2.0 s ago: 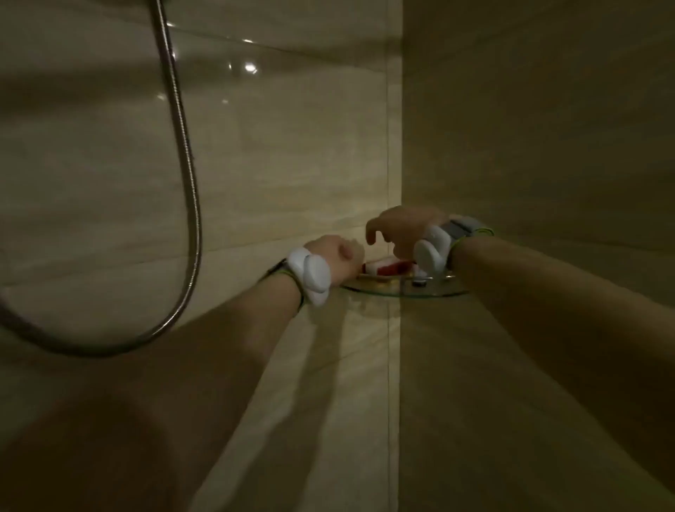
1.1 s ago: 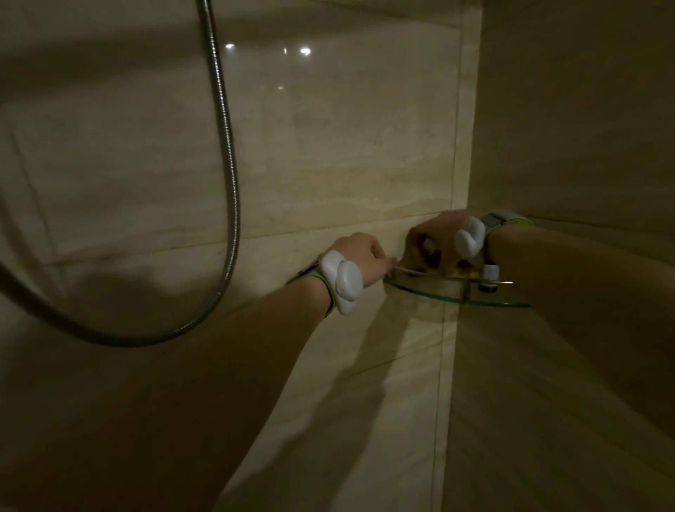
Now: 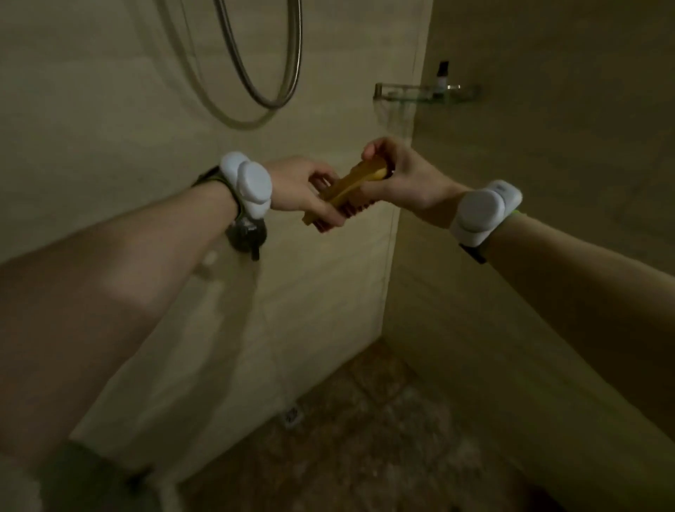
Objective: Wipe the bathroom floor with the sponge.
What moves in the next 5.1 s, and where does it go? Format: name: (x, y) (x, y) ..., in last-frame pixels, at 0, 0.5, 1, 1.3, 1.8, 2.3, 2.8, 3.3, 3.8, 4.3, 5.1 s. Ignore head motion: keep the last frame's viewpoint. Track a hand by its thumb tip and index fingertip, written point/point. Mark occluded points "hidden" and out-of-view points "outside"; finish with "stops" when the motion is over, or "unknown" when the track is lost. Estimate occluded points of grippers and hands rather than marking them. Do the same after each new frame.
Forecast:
yellow scrub brush with red and white bristles: (346, 194) (377, 325) (377, 419) (373, 451) (368, 497) (385, 468) (358, 503) (396, 502) (358, 439) (374, 468) (296, 502)
left hand: (347, 219)/(346, 191) (378, 346)/(375, 319) (376, 432)/(376, 407) (372, 466)/(374, 446) (356, 506)/(368, 480) (348, 499)/(355, 474) (339, 484)/(342, 461) (363, 479)/(366, 454) (339, 472)/(340, 450) (335, 474)/(337, 451) (291, 493)/(293, 466)
right hand: (350, 197)/(362, 164) (376, 343)/(381, 322) (376, 437)/(377, 402) (374, 471)/(372, 436) outside/(367, 489) (383, 482)/(383, 464) outside/(357, 500) outside/(394, 499) (356, 451)/(357, 437) (373, 483)/(375, 465) outside/(295, 498)

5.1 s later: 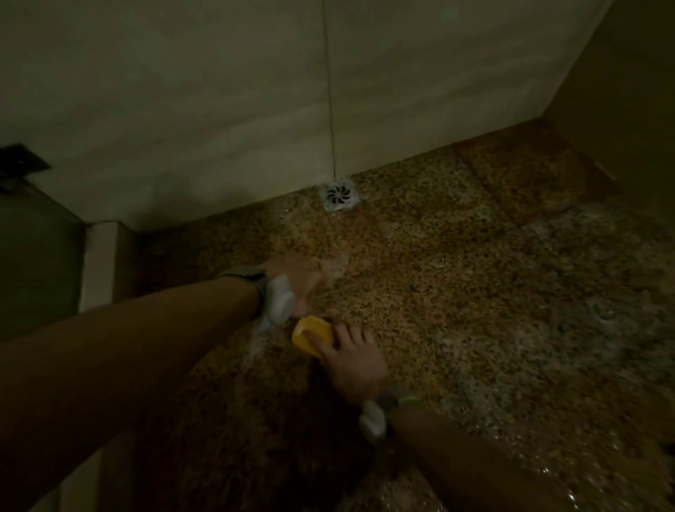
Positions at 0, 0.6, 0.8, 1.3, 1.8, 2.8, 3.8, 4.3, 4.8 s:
yellow scrub brush with red and white bristles: (314, 336) (345, 312) (305, 313) (345, 230) (489, 202) (272, 264) (357, 281) (403, 328) (465, 392)
left hand: (304, 313)/(321, 271) (298, 295)/(331, 254) (313, 271)/(317, 253) (322, 240)/(322, 223) (405, 228)/(408, 205) (211, 266)/(211, 240) (312, 283)/(317, 251) unknown
right hand: (325, 359)/(312, 326) (349, 342)/(337, 301) (315, 339)/(303, 303) (343, 252)/(338, 228) (477, 216)/(486, 201) (275, 286)/(264, 269) (352, 304)/(345, 276) unknown

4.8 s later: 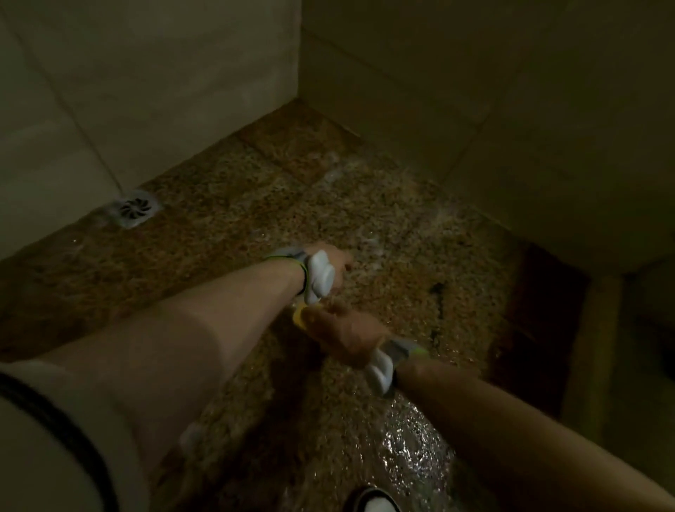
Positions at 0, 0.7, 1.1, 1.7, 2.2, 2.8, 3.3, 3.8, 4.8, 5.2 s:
yellow scrub brush with red and white bristles: (305, 317) (390, 237) (337, 291) (323, 290) (437, 307) (500, 356) (334, 342) (401, 284) (411, 207) (386, 203)
left hand: (332, 277)/(340, 262) (313, 261)/(327, 247) (336, 253)/(348, 241) (336, 263)/(344, 243) (386, 286)/(397, 265) (395, 298)/(409, 285) (372, 283)/(385, 268) (352, 250)/(365, 236) (360, 223)/(376, 200) (317, 193)/(317, 180)
right hand: (321, 329)/(319, 312) (381, 255)/(384, 243) (343, 312)/(335, 291) (334, 309)/(326, 286) (422, 330)/(427, 307) (492, 372)/(491, 350) (334, 372)/(333, 345) (399, 305)/(395, 283) (403, 218)/(410, 200) unknown

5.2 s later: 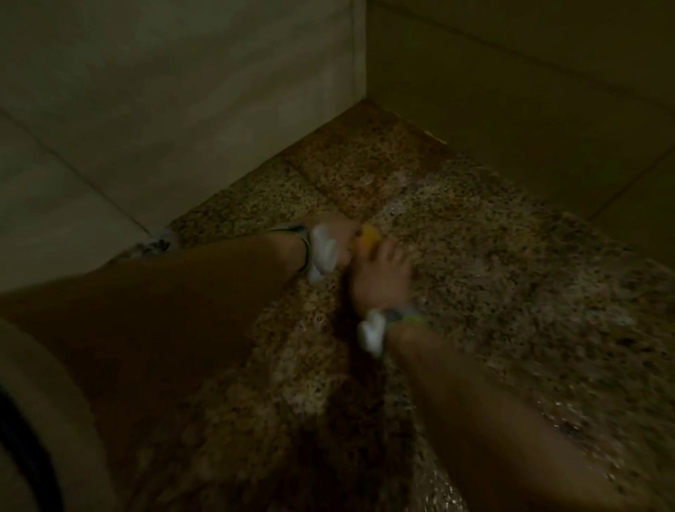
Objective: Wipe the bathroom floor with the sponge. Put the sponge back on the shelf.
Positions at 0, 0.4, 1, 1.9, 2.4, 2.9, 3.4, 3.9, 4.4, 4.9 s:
yellow scrub brush with red and white bristles: (466, 264) (426, 256) (278, 351) (291, 274) hidden hidden hidden hidden hidden hidden
left hand: (349, 251)/(355, 228) (384, 280)/(392, 259) (285, 308)/(290, 309) (216, 310)/(277, 212) unknown

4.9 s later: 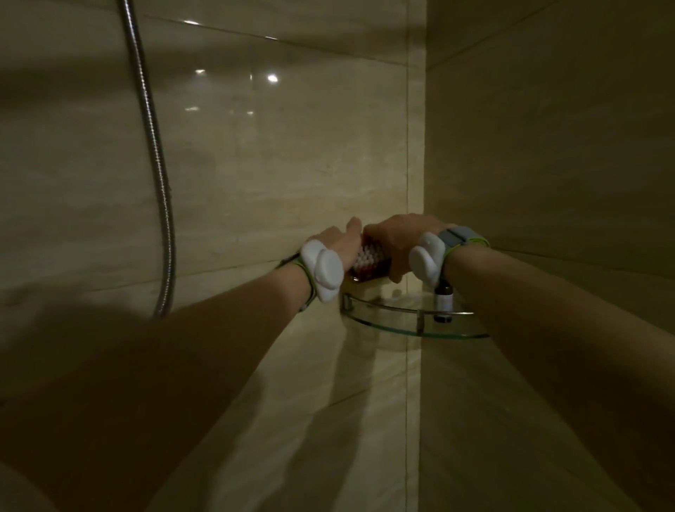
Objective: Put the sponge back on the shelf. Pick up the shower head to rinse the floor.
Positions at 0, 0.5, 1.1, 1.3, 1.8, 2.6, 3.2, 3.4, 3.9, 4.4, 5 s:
yellow scrub brush with red and white bristles: (369, 260) (385, 291) (390, 297) stops
left hand: (354, 217)/(352, 253) (360, 231)/(345, 246) (317, 237)/(304, 255) (253, 226)/(247, 246) outside outside unknown
right hand: (389, 273)/(368, 247) (387, 289)/(380, 273) (340, 262)/(333, 251) (266, 251)/(279, 246) outside/(45, 25) unknown

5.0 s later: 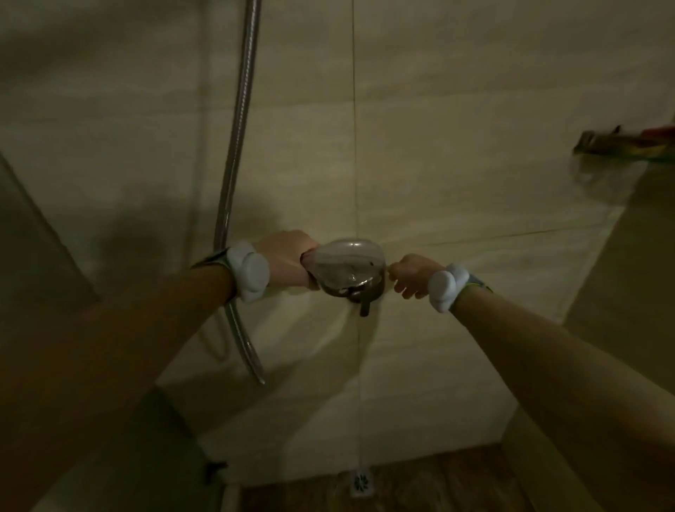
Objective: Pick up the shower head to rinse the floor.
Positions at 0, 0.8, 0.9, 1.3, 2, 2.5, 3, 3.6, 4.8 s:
chrome handheld shower head: (342, 265) (296, 318) (294, 324) (363, 369) outside outside hidden hidden hidden
chrome faucet lever: (365, 302) (363, 300) (360, 303) (362, 295) (364, 285) stops
left hand: (323, 285)/(317, 277) (282, 334)/(265, 328) (278, 339)/(262, 335) (345, 377)/(318, 372) outside outside outside unknown
right hand: (391, 272)/(393, 286) (361, 304)/(374, 306) (358, 299)/(370, 305) (311, 432)/(359, 344) outside outside unknown

